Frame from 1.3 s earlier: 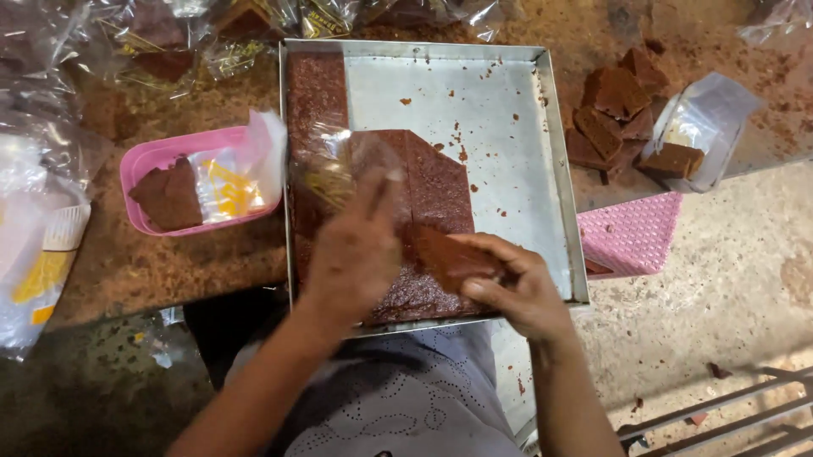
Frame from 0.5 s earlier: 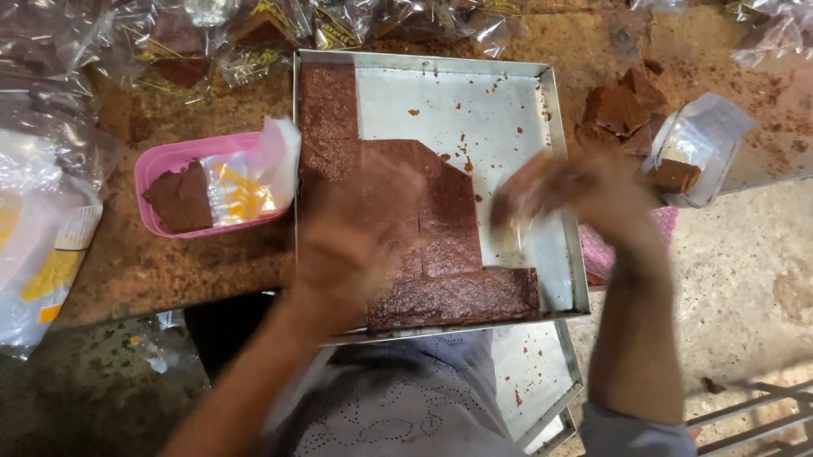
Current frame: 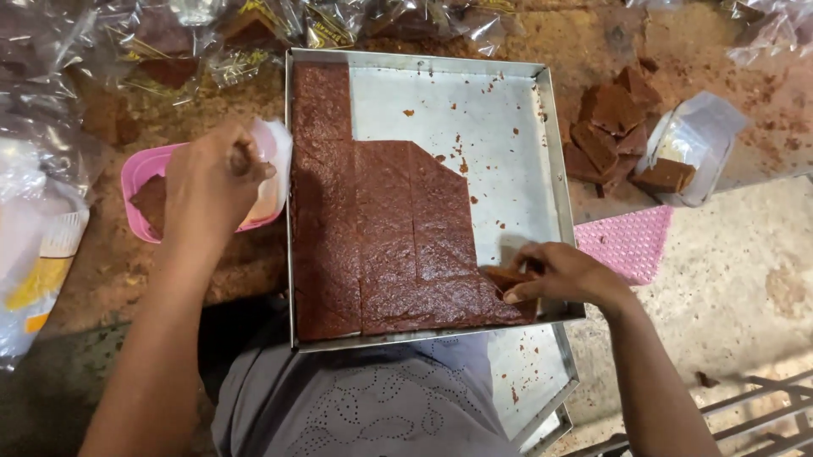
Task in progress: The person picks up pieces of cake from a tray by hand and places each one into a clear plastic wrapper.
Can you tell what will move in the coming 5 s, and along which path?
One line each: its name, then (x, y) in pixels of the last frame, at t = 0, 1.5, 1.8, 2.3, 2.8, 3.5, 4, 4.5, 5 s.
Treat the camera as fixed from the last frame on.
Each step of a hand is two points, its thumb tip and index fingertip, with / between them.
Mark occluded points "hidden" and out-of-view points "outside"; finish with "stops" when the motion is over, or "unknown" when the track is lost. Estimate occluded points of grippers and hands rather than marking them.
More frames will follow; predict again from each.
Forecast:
brown cake wedge: (506, 281) (422, 205) (457, 297) hidden hidden hidden hidden hidden hidden
brown cake wedge: (495, 307) hidden hidden (497, 300) (456, 264) hidden hidden hidden hidden
brown cake wedge: (431, 176) (431, 176) (431, 176) (431, 176) (431, 176) (431, 176) (429, 167) (465, 164) (410, 246)
clear printed wrapper: hidden (428, 207) (460, 300) hidden hidden hidden hidden hidden hidden
left hand: (264, 168)/(254, 164) (474, 292)/(495, 257) (407, 224)/(399, 183) (262, 167)/(249, 156) (365, 233)/(383, 190) (287, 181)/(312, 115) (270, 169)/(253, 159) (255, 185)/(269, 172) (364, 254)/(381, 170)
right hand: (513, 291)/(511, 273) (451, 261)/(449, 231) (497, 299)/(486, 303) (487, 315)/(495, 284) (483, 307)/(467, 249) (560, 110)/(584, 84) (430, 192)/(447, 166) (501, 170)/(482, 154) (418, 261)/(425, 220)

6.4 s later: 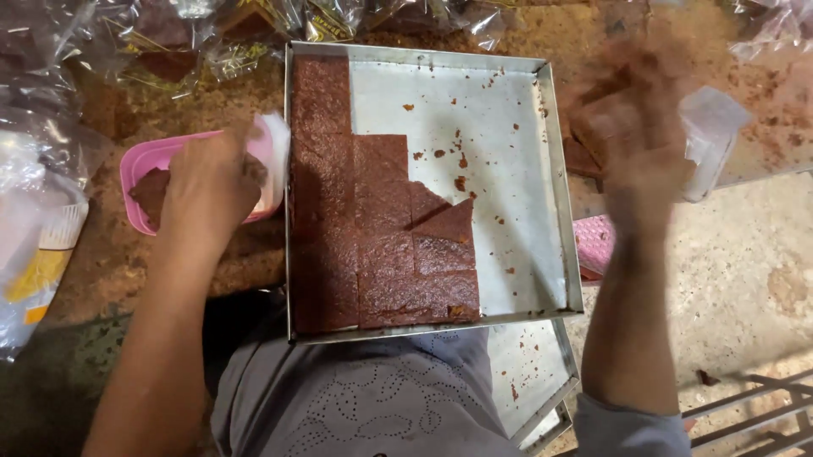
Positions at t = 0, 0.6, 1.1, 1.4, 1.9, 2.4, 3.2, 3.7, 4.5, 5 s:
brown cake wedge: (448, 222) (459, 228) (422, 213) (421, 217) (427, 233) hidden hidden hidden hidden hidden
brown cake wedge: (390, 151) (390, 151) (390, 151) (390, 151) (390, 151) (392, 147) (418, 218) (395, 176) hidden hidden
brown cake wedge: (371, 176) (371, 176) (371, 176) (371, 176) (371, 176) (371, 176) (371, 176) (371, 176) (373, 163) (404, 192)
clear printed wrapper: hidden (289, 148) (411, 195) (420, 209) (431, 227) hidden hidden hidden hidden hidden
clear printed wrapper: hidden hidden hidden hidden hidden hidden (322, 178) (383, 172) hidden hidden
left hand: (236, 176)/(255, 140) (319, 195)/(339, 166) (449, 271)/(476, 229) (446, 279)/(453, 264) (403, 243)/(431, 216) (265, 169)/(258, 158) (352, 211)/(360, 197) (433, 247)/(452, 200) (261, 167)/(257, 147) (292, 192)/(314, 162)
right hand: (608, 134)/(610, 86) (468, 241)/(484, 214) (438, 250)/(452, 245) (428, 280)/(432, 276) (446, 266)/(437, 265) (397, 140)/(394, 119) (432, 246)/(433, 207) (420, 220)/(431, 205) (376, 154)/(381, 156) (423, 207)/(410, 173)

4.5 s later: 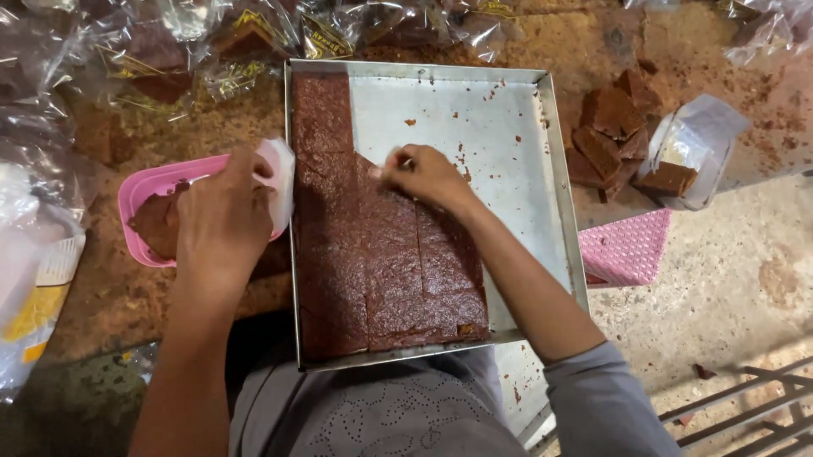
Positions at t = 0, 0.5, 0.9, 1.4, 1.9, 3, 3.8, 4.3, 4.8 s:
brown cake wedge: (377, 184) (414, 220) (412, 215) hidden hidden hidden hidden hidden hidden
brown cake wedge: (400, 218) (400, 218) (400, 218) (400, 218) (428, 212) (570, 110) hidden hidden hidden
brown cake wedge: hidden hidden hidden (438, 231) (438, 231) (438, 231) (459, 216) (476, 235) (439, 277)
clear printed wrapper: hidden (297, 173) (375, 196) hidden hidden hidden hidden hidden hidden
clear printed wrapper: hidden hidden hidden hidden hidden hidden hidden (243, 214) (324, 219)
left hand: (265, 195)/(260, 175) (300, 224)/(322, 194) (410, 259)/(424, 226) (256, 183)/(225, 122) (248, 202)/(265, 192) (351, 227)/(351, 187) (256, 212)/(265, 191) (262, 221)/(255, 203) (378, 255)/(390, 210)
right hand: (382, 176)/(386, 177) (437, 241)/(421, 202) (432, 237)/(450, 208) (496, 100)/(525, 48) (420, 229)/(426, 196) (536, 123)/(565, 104) (458, 236)/(478, 208) (499, 230)/(482, 221) (452, 296)/(433, 252)

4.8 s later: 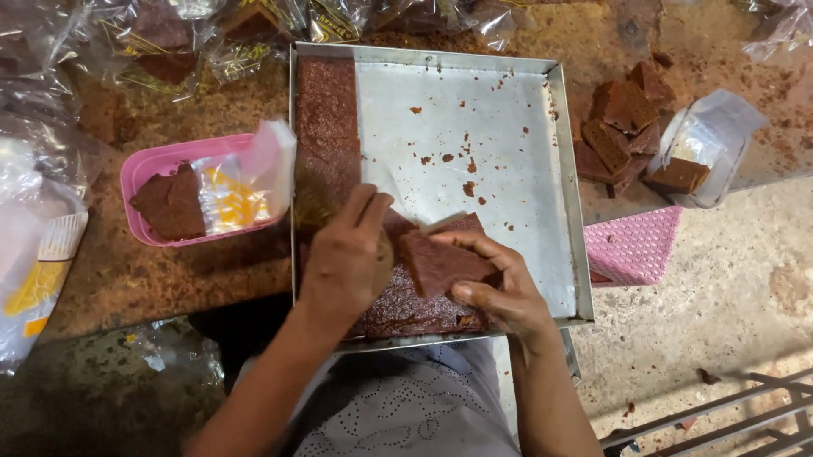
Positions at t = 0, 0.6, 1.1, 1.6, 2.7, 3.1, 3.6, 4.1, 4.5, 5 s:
brown cake wedge: (442, 264) (420, 184) hidden hidden hidden hidden hidden hidden hidden hidden
brown cake wedge: (462, 226) (462, 226) (462, 226) (492, 220) hidden hidden hidden hidden hidden hidden
brown cake wedge: (441, 266) (441, 266) (441, 266) (441, 266) (441, 266) (437, 253) (452, 212) (420, 247) (455, 235) (449, 259)
clear printed wrapper: (328, 203) (421, 187) hidden hidden hidden hidden hidden hidden hidden hidden
clear printed wrapper: hidden hidden hidden hidden hidden hidden hidden (308, 206) (357, 221) (369, 214)
left hand: (380, 242)/(394, 196) (447, 249)/(471, 221) (273, 155)/(265, 149) (253, 188)/(260, 160) (286, 143)/(285, 129) (262, 180)/(256, 166) (270, 183)/(259, 169) (354, 234)/(373, 203) (361, 224)/(373, 215) (411, 254)/(427, 213)
right hand: (454, 284)/(436, 239) (440, 245)/(448, 229) (678, 91)/(735, 40) (482, 245)/(490, 203) (637, 104)/(674, 55) (437, 280)/(450, 262) (471, 213)/(470, 197) (441, 273)/(435, 237) (459, 253)/(471, 228) (430, 275)/(446, 253)

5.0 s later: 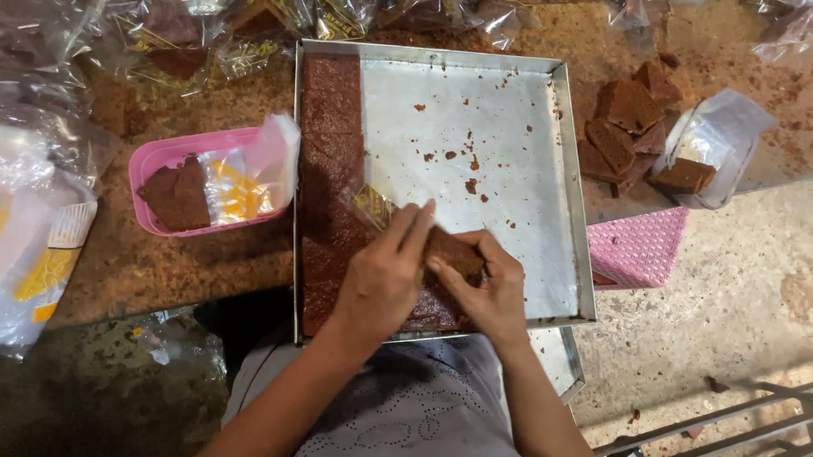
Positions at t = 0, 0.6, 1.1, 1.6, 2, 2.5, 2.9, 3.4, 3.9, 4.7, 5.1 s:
brown cake wedge: (451, 251) (423, 237) hidden hidden hidden hidden hidden hidden hidden hidden hidden
brown cake wedge: hidden hidden (455, 279) (489, 239) (427, 193) (513, 238) hidden hidden hidden hidden hidden
brown cake wedge: (443, 310) (443, 310) (443, 310) (443, 310) (443, 310) (443, 310) (442, 301) (453, 258) (456, 262) (400, 208) hidden
clear printed wrapper: (373, 207) (423, 234) hidden hidden hidden hidden hidden hidden hidden hidden hidden
clear printed wrapper: hidden hidden hidden (301, 191) (400, 185) (521, 225) hidden hidden hidden hidden hidden
clear printed wrapper: hidden hidden hidden hidden hidden hidden hidden (329, 170) (384, 197) (401, 209) hidden
left hand: (414, 248)/(431, 207) (430, 263)/(463, 237) (265, 163)/(262, 147) (291, 206)/(325, 178) (427, 253)/(451, 203) (357, 207)/(376, 194) (270, 166)/(260, 153) (368, 210)/(375, 205) (404, 263)/(425, 212) (456, 285)/(487, 249) (287, 143)/(265, 105)
right hand: (432, 270)/(450, 248) (467, 279)/(450, 268) (485, 302)/(469, 268) (491, 261)/(509, 204) (429, 238)/(445, 231) (534, 240)/(528, 229) (437, 334)/(452, 308) (468, 304)/(460, 243) (468, 279)/(462, 261) (429, 267)/(429, 255) (613, 115)/(667, 91)

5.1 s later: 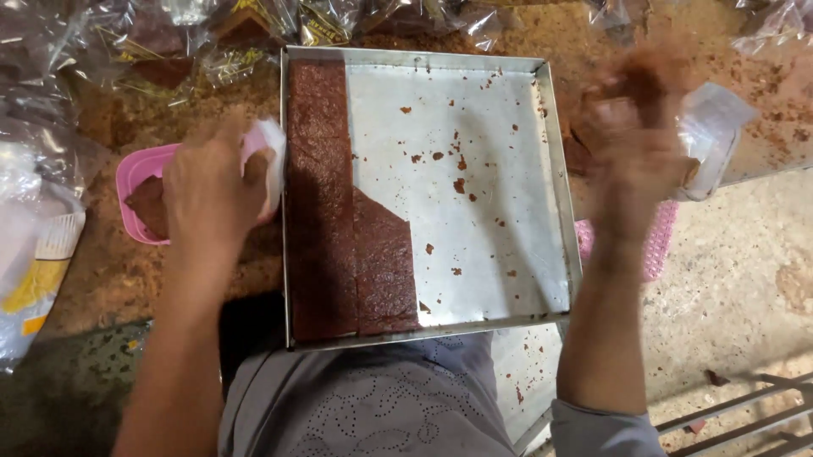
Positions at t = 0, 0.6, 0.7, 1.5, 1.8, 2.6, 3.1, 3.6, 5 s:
brown cake wedge: (373, 213) (386, 199) (399, 192) (515, 105) hidden hidden hidden hidden hidden
brown cake wedge: (393, 241) (393, 241) (393, 241) (393, 241) (393, 241) (442, 227) (427, 232) (398, 213) hidden
brown cake wedge: (373, 260) (373, 260) (373, 260) (373, 260) (373, 260) (373, 260) (373, 260) (373, 260) (415, 183)
clear printed wrapper: hidden hidden hidden hidden hidden (288, 144) (378, 204) (404, 207) hidden
left hand: (272, 153)/(250, 116) (247, 192)/(262, 166) (249, 191)/(269, 169) (341, 228)/(351, 194) (254, 187)/(251, 133) (317, 213)/(332, 172) (403, 256)/(419, 190) (426, 282)/(469, 236) (422, 261)/(445, 232)
right hand: (592, 114)/(642, 89) (390, 229)/(400, 172) (402, 226)/(423, 171) (508, 144)/(516, 122) (405, 228)/(395, 193) (454, 251)/(462, 197) (425, 243)/(444, 231) (439, 255)/(428, 238) (443, 213)/(451, 194)

